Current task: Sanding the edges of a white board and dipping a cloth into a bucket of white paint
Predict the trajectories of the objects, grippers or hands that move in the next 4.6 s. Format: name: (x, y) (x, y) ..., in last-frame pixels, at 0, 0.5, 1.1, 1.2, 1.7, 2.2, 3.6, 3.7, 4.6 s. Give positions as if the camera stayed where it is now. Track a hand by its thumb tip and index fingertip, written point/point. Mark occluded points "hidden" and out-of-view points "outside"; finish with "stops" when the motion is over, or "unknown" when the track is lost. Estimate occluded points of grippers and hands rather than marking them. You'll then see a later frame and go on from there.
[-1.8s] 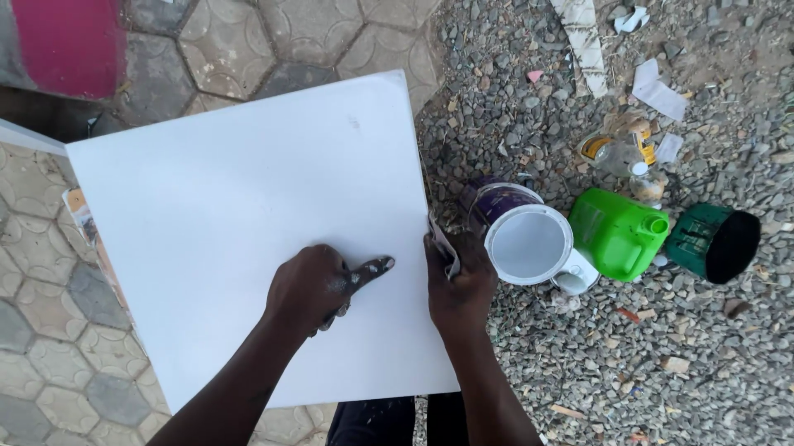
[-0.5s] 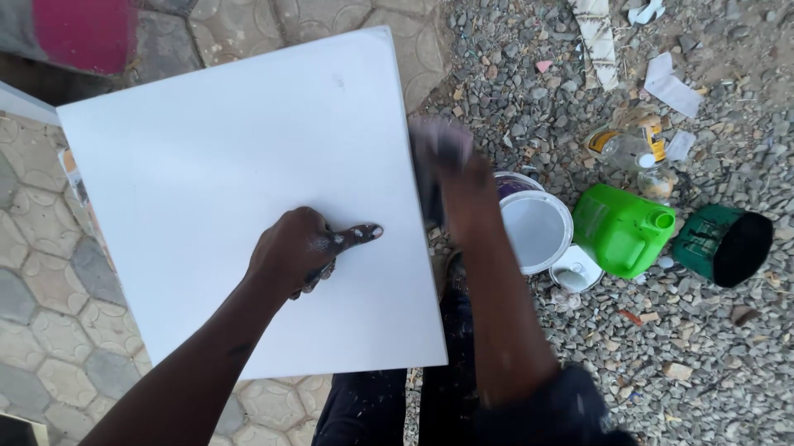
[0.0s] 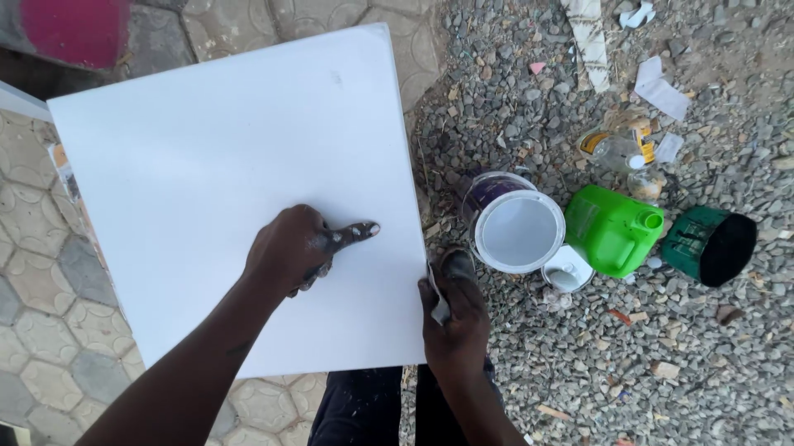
folded dark sandpaper: (438, 297) (404, 100) (416, 176) (422, 222) (509, 346) (501, 311) (431, 323) (416, 237) (489, 316)
left hand: (381, 226)/(319, 272) (384, 240)/(319, 278) (344, 258)/(336, 280) (345, 263)/(330, 276) (385, 274)/(397, 258) (388, 144)/(389, 142) (356, 317)/(326, 340) (363, 322)/(322, 339) (417, 232)/(407, 225)
right hand: (426, 286)/(433, 268) (393, 92)/(404, 85) (397, 167)/(411, 164) (408, 214)/(419, 201) (518, 347)/(518, 311) (509, 319)/(514, 289) (429, 334)/(424, 296) (414, 254)/(412, 227) (487, 329)/(487, 289)

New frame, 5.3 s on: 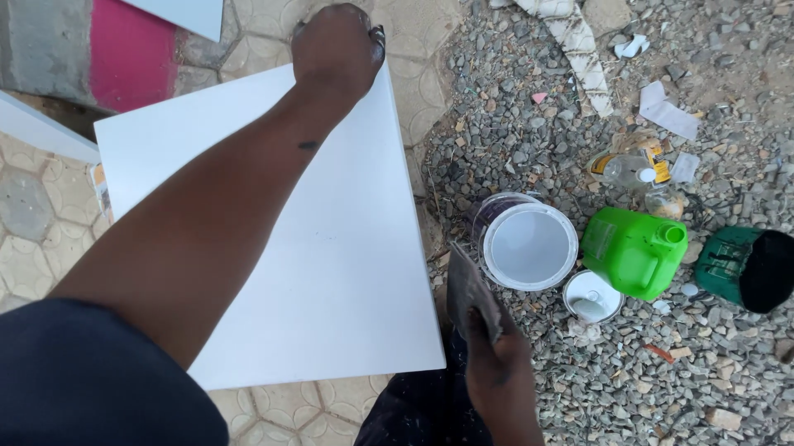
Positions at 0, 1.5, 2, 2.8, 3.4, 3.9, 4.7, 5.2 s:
folded dark sandpaper: (471, 295) (386, 55) (383, 42) (407, 202) (414, 285) (483, 359) (469, 344) (430, 334)
left hand: (369, 33)/(363, 48) (347, 171)/(278, 192) (347, 168)/(282, 196) (318, 180)/(304, 196) (337, 153)/(301, 195) (391, 255)/(386, 245) (403, 124)/(378, 96) (375, 37)/(362, 39)
right hand: (469, 311)/(462, 300) (392, 80)/(382, 33) (392, 72)/(372, 39) (405, 219)/(403, 161) (415, 322)/(420, 258) (491, 371)/(486, 353) (475, 359)/(470, 343) (428, 345)/(430, 311)

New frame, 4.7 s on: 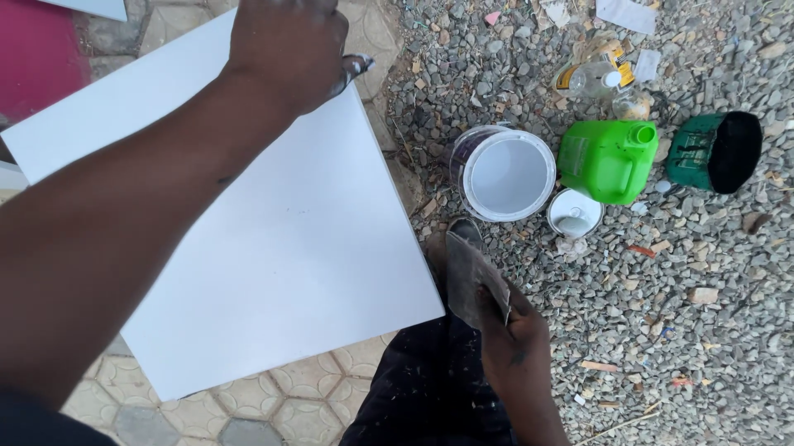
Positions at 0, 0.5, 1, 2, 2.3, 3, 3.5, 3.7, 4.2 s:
folded dark sandpaper: (475, 279) (437, 279) (373, 96) (424, 265) (400, 193) (428, 285) (538, 287) (569, 247) (645, 206)
white cloth pad: (571, 235) (571, 235) (571, 235) (571, 235) (571, 235) (571, 235) (571, 235) (571, 235) (536, 213)
left hand: (360, 65)/(326, 38) outside (290, 140)/(279, 146) (275, 122)/(269, 143) (275, 119)/(268, 141) (268, 106)/(265, 138) (480, 329)/(484, 305) (541, 359)/(550, 337) (499, 342)/(488, 319)
right hand: (483, 291)/(475, 278) (435, 289)/(430, 256) (358, 103)/(353, 96) (424, 287)/(414, 233) (418, 241)/(393, 194) (440, 329)/(435, 270) (549, 287)/(550, 278) (579, 269)/(576, 268) (532, 218)/(545, 211)

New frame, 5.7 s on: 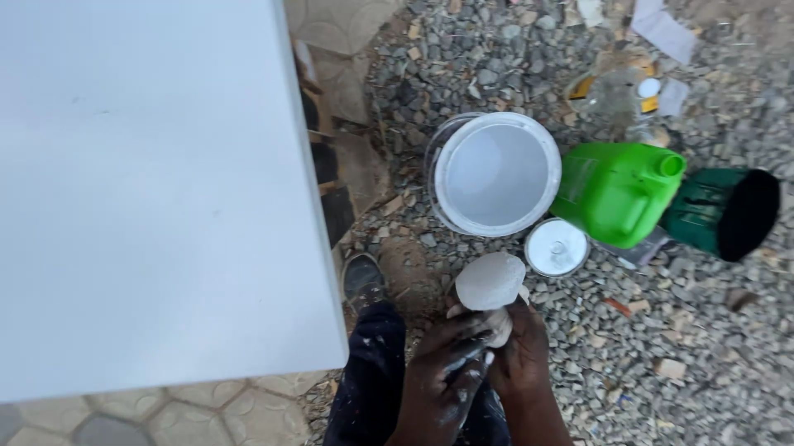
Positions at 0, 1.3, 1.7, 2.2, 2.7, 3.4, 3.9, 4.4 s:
white cloth pad: (491, 295) (487, 139) (480, 156) (500, 168) (494, 167) (618, 123) (644, 125) (645, 193)
purple bucket of white paint: (496, 173) (496, 173) (496, 173) (496, 173) (496, 173) (495, 175) (515, 177) (519, 221)
left hand: (480, 354)/(484, 331) (446, 285)/(453, 270) (437, 255)/(434, 232) (433, 234)/(436, 221) (432, 223)/(439, 214) (432, 215)/(427, 200) (449, 215)/(454, 203) (450, 241)/(452, 240)
right hand: (489, 321)/(469, 306) (492, 164)/(491, 156) (492, 164)/(493, 170) (499, 184)/(496, 187) (496, 189)/(485, 188) (628, 141)/(610, 125) (636, 161)/(628, 161) (653, 210)/(629, 189)

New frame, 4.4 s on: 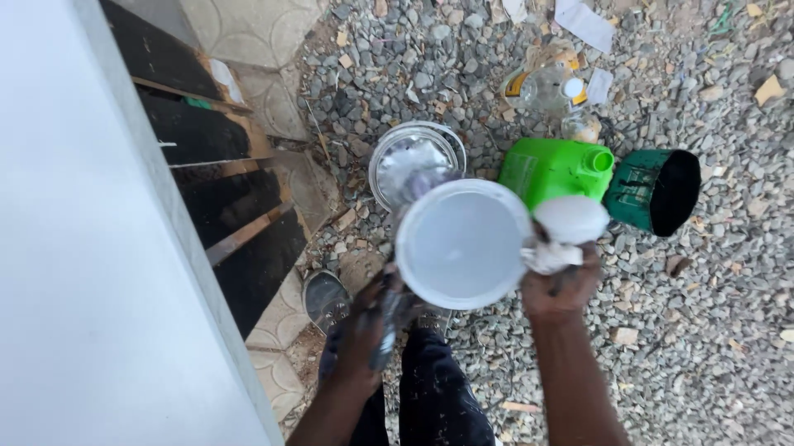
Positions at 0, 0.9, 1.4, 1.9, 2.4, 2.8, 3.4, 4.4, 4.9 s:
white cloth pad: (564, 232) (537, 220) (525, 165) (516, 155) (537, 201) (565, 223) (523, 160) (459, 234) (424, 209)
purple bucket of white paint: (463, 242) (442, 241) (437, 188) (433, 196) (443, 223) (471, 242) (443, 193) stops
left hand: (392, 277)/(398, 270) (371, 312)/(369, 289) (369, 236)/(373, 220) (384, 234)/(383, 216) (375, 251)/(382, 235) (397, 264)/(401, 249) (381, 232)/(382, 212) (447, 290)/(451, 274) (391, 272)/(398, 253)
right hand: (582, 225)/(560, 202) (555, 228)/(543, 209) (540, 168)/(520, 167) (527, 159)/(505, 153) (552, 200)/(531, 190) (577, 223)/(556, 208) (529, 160)/(506, 156) (457, 262)/(451, 231) (418, 207)/(436, 194)

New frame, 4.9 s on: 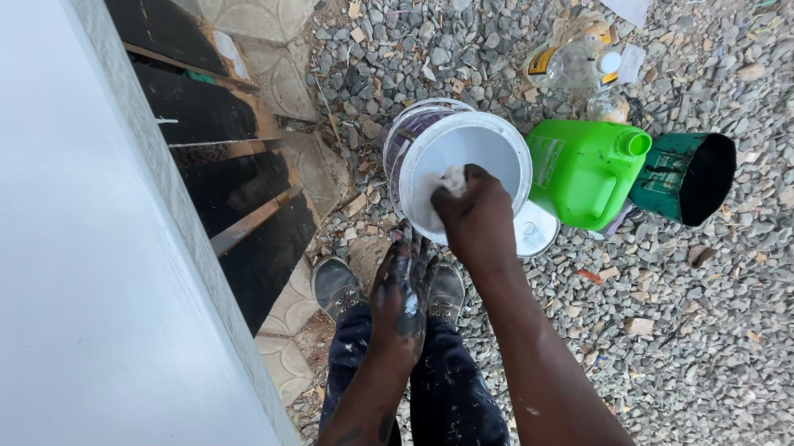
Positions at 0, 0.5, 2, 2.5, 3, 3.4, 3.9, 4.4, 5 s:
white cloth pad: (443, 193) (445, 215) (451, 204) (454, 201) (462, 196) (456, 204) (476, 215) (470, 223) (496, 227)
left hand: (407, 260)/(414, 239) (391, 268)/(399, 251) (393, 263)/(396, 240) (393, 256)/(396, 236) (385, 265)/(388, 245) (395, 274)/(404, 250) (389, 282)/(398, 256) (407, 279)/(411, 252) (410, 265)/(413, 239)
right hand: (437, 191)/(456, 177) (448, 198)/(454, 187) (466, 185)/(455, 190) (446, 184)/(452, 180) (478, 190)/(468, 188) (462, 198)/(459, 184) (470, 201)/(470, 199) (469, 218)/(474, 205) (497, 209)/(491, 218)

